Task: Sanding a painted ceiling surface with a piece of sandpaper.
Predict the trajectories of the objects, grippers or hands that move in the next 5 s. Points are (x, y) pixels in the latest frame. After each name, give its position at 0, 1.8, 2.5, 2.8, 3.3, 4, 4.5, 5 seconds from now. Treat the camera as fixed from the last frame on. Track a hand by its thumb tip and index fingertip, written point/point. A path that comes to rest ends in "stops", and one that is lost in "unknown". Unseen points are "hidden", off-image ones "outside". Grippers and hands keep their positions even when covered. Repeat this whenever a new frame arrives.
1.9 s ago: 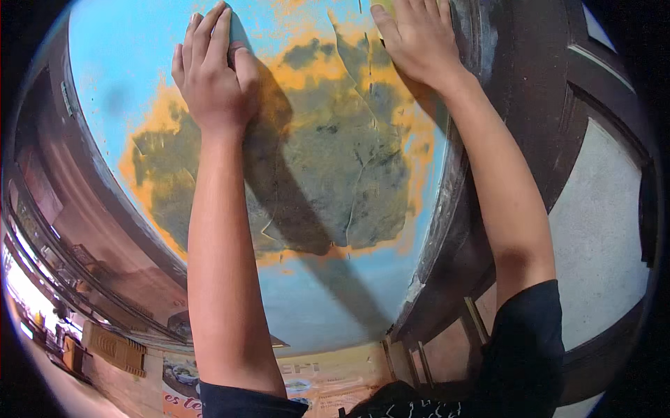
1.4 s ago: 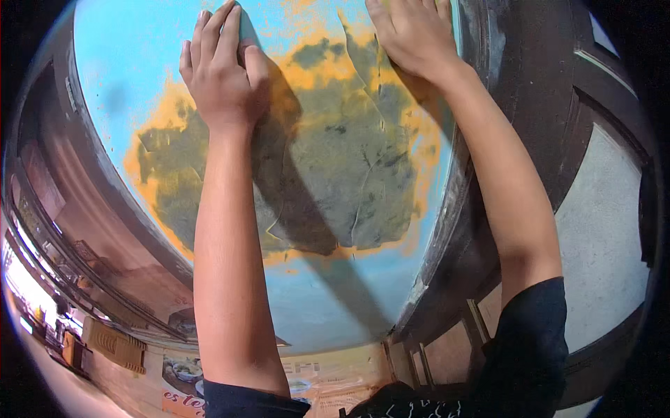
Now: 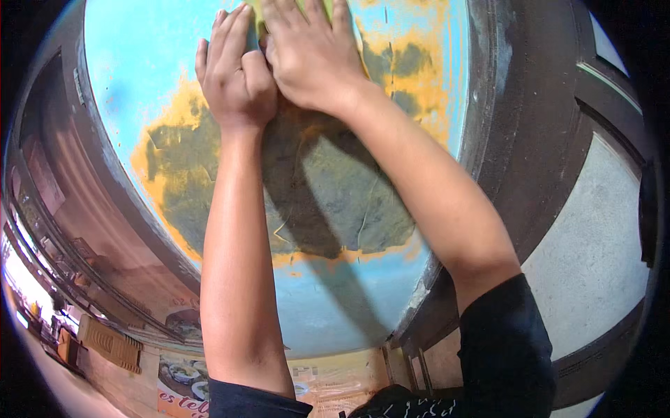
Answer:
yellow-green sandpaper sheet: (298, 21) (271, 8) (266, 18) (265, 19) (252, 20) (232, 36) (219, 48) (231, 55)
left hand: (240, 54)/(248, 11) (299, 6)/outside (296, 15)/outside (295, 15)/outside (281, 9)/outside unknown
right hand: (259, 35)/outside (323, 5)/outside (317, 8)/outside stops

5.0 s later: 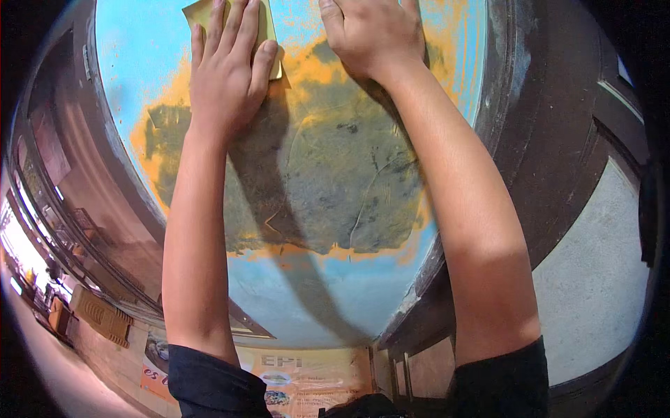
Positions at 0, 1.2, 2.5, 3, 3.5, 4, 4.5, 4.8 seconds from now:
yellow-green sandpaper sheet: (234, 38) (281, 1) (273, 23) (264, 26) (261, 22) (283, 13) (283, 13) (258, 15)
left hand: (266, 30)/outside (315, 0)/outside (309, 21)/outside (295, 27)/outside (295, 28)/outside (314, 15)/outside (316, 16)/outside (296, 17)/outside

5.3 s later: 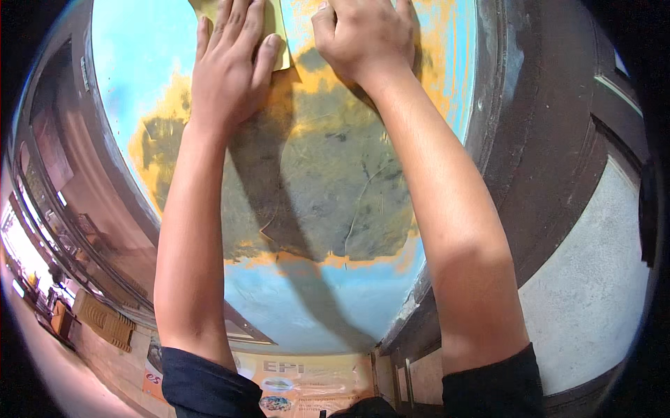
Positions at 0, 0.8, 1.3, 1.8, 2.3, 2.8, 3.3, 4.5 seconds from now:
yellow-green sandpaper sheet: (241, 27) (263, 23) (258, 22) (212, 37) (192, 47) (162, 66) (149, 74) (159, 72)
left hand: (276, 28)/outside (299, 31)/outside (290, 33)/outside (248, 43)/(236, 1) (219, 52)/(208, 12) (188, 68)/(178, 32) (170, 79)/(165, 46) (185, 76)/(178, 41)
right hand: (325, 3)/outside (332, 3)/outside (335, 4)/outside (261, 32)/outside (236, 33)/outside (202, 48)/(208, 9) (194, 51)/(204, 9) (219, 44)/(231, 4)

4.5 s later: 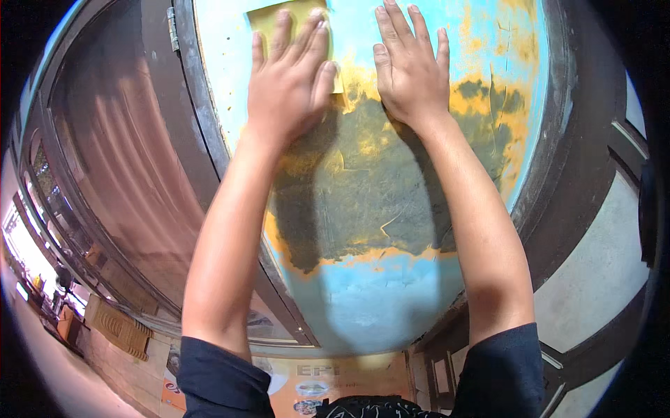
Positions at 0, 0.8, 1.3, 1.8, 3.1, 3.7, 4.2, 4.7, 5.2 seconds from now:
yellow-green sandpaper sheet: (294, 48) (318, 48) (264, 50) (254, 54) (313, 43) (301, 41) (343, 42) (388, 40) (352, 38)
left hand: (330, 62)/(326, 24) (351, 66)/(341, 27) (299, 61)/(289, 23) (288, 65)/(279, 29) (346, 63)/(340, 23) (332, 63)/(327, 22) (370, 66)/(367, 26) (415, 67)/(416, 29) (377, 63)/(377, 22)

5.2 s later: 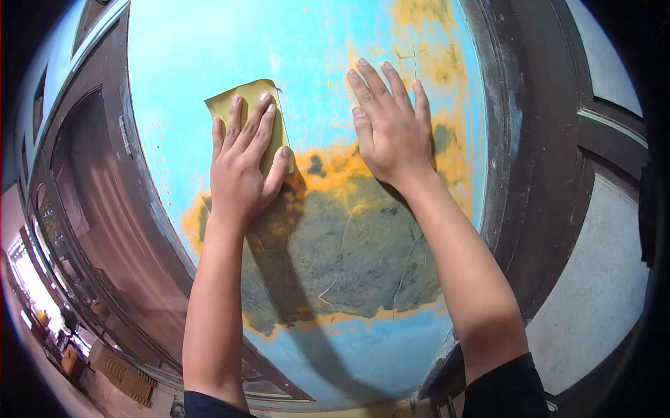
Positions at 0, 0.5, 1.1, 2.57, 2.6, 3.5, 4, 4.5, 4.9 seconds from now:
yellow-green sandpaper sheet: (249, 130) (309, 108) (340, 93) (378, 87) (386, 90) (385, 97) (302, 97) (347, 100) (276, 122)
left hand: (278, 146)/(271, 105) (338, 129)/(331, 85) (372, 113)/(365, 73) (408, 112)/(404, 73) (416, 113)/(408, 72) (415, 109)/(413, 70) (329, 112)/(321, 69) (375, 111)/(361, 69) (307, 134)/(303, 91)
right hand: (358, 109)/(350, 75) (381, 104)/(377, 70) (403, 105)/(400, 71) (437, 94)/(433, 60) (435, 95)/(431, 59) (427, 98)/(427, 60) (429, 100)/(428, 61) (391, 101)/(390, 61) (333, 110)/(329, 69)

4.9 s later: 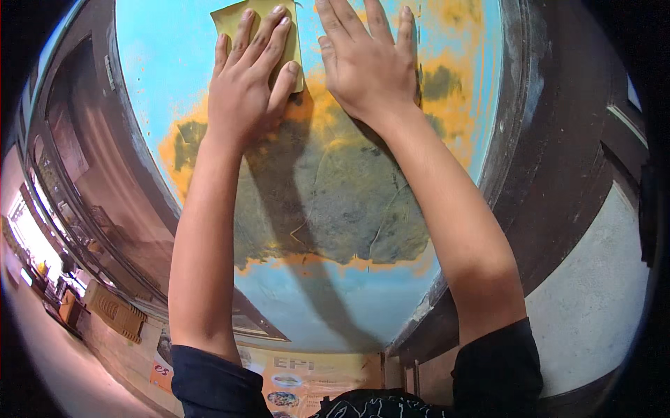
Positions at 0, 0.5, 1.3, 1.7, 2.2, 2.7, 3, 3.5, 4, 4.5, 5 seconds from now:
yellow-green sandpaper sheet: (260, 47) (231, 38) (230, 51) (201, 67) (185, 78) (178, 78) (203, 67) (168, 85) (170, 87) (173, 87) (176, 87)
left hand: (293, 61)/(292, 16) (264, 55)/(260, 14) (263, 61)/(253, 21) (230, 73)/(220, 35) (217, 84)/(207, 47) (202, 84)/(199, 48) (234, 78)/(232, 37) (196, 90)/(190, 54) (198, 90)/(191, 54) unknown
right hand: (325, 38)/outside (332, 36)/outside (337, 35)/outside (272, 47)/(280, 3) (250, 49)/(254, 8) (256, 50)/(258, 9) (251, 54)/(253, 12) (256, 52)/(259, 10) (205, 69)/(211, 27) unknown

